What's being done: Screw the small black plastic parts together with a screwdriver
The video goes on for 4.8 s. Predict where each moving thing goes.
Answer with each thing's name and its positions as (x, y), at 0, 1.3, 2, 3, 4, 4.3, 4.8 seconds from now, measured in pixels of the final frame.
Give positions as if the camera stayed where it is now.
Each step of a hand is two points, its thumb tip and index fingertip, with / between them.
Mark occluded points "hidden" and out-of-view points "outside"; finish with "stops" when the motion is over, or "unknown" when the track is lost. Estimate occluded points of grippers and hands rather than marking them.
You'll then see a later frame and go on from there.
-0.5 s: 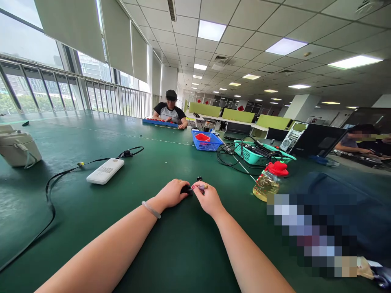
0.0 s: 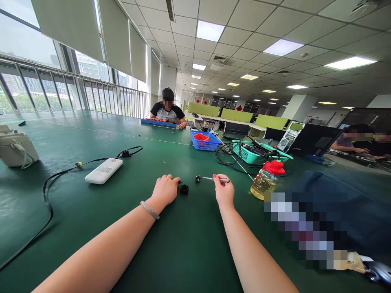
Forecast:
small screwdriver: (216, 179) (207, 181) (210, 183) stops
larger black plastic part: (184, 190) (186, 193) hidden (87, 195) (92, 192) stops
smaller black plastic part: (198, 178) hidden hidden (76, 183) hidden hidden hidden
left hand: (178, 183)/(180, 182) (190, 199)/(191, 194) (156, 201)/(158, 196) (84, 180)/(88, 175) (91, 187)/(93, 184) (90, 187)/(93, 184) (87, 184)/(88, 178)

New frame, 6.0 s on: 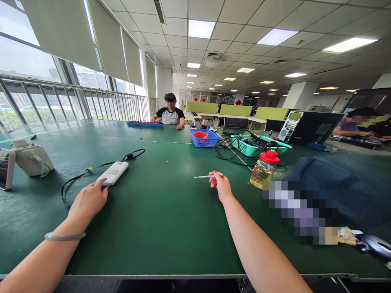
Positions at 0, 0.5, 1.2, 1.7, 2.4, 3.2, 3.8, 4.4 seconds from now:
small screwdriver: (208, 177) (207, 175) (200, 173) (202, 180) (196, 186) (203, 181) (201, 182) (195, 188)
right hand: (213, 169)/(209, 174) (212, 169)/(208, 173) (198, 176)/(196, 172) (201, 172)/(200, 182) (189, 182)/(192, 191) (200, 173)/(201, 185) (195, 177)/(198, 182) (188, 187)/(193, 194)

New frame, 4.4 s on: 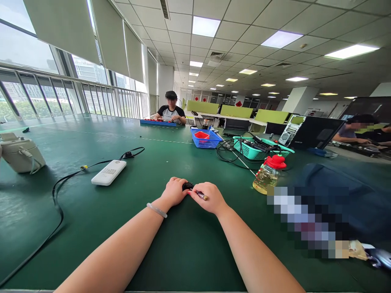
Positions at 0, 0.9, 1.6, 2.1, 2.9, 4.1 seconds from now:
small screwdriver: (198, 193) (205, 188) (209, 182) stops
right hand: (191, 191)/(195, 199) (198, 185)/(200, 192) (207, 177)/(208, 179) (206, 178)/(209, 178) (209, 178)/(215, 174) (207, 180)/(213, 178)

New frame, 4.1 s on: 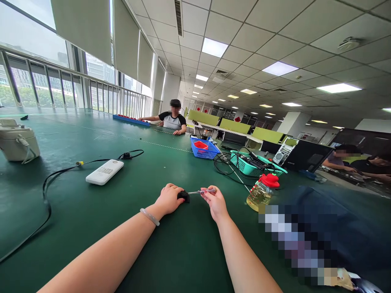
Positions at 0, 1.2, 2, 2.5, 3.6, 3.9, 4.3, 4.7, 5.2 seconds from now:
left hand: (183, 199)/(184, 192) (185, 197)/(188, 191) (189, 205)/(194, 197) (187, 214)/(192, 192) (183, 202)/(186, 193) (183, 202)/(186, 193) (183, 202)/(186, 193) (185, 198)/(189, 191) (185, 194)/(190, 189)
right hand: (204, 190)/(209, 189) (206, 187)/(210, 188) (210, 186)/(213, 187) (208, 183)/(210, 181) (200, 189)/(202, 180) (203, 187)/(204, 178) (198, 189)/(198, 179) (199, 189)/(199, 180) (215, 182)/(221, 178)

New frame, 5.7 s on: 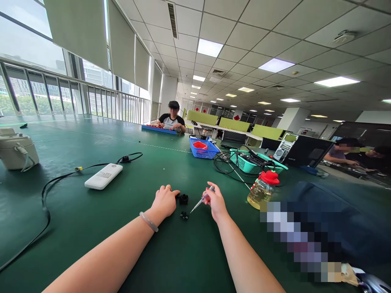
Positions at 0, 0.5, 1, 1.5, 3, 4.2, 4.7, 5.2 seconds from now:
larger black plastic part: (183, 199) (183, 198) (163, 207) (161, 207) (94, 192) stops
smaller black plastic part: (184, 216) (184, 216) (188, 214) (184, 214) (103, 200) (86, 201) hidden hidden
left hand: (173, 198)/(179, 192) (187, 197)/(189, 192) (197, 221)/(193, 211) (190, 219)/(186, 213) (102, 191)/(103, 187) (85, 184)/(92, 181) (90, 185)/(99, 181) (91, 183)/(95, 180)
right hand: (206, 187)/(208, 183) (198, 190)/(199, 187) (199, 191)/(200, 188) (205, 189)/(205, 186) stops

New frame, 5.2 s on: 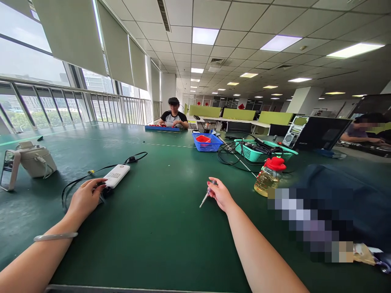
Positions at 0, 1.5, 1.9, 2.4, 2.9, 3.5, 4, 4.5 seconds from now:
left hand: (103, 184)/(106, 181) (108, 188)/(104, 184) (106, 188)/(103, 186) (105, 186)/(103, 183) (108, 187)/(104, 184) (109, 187)/(106, 185) (109, 190)/(108, 188) (108, 198)/(97, 189)

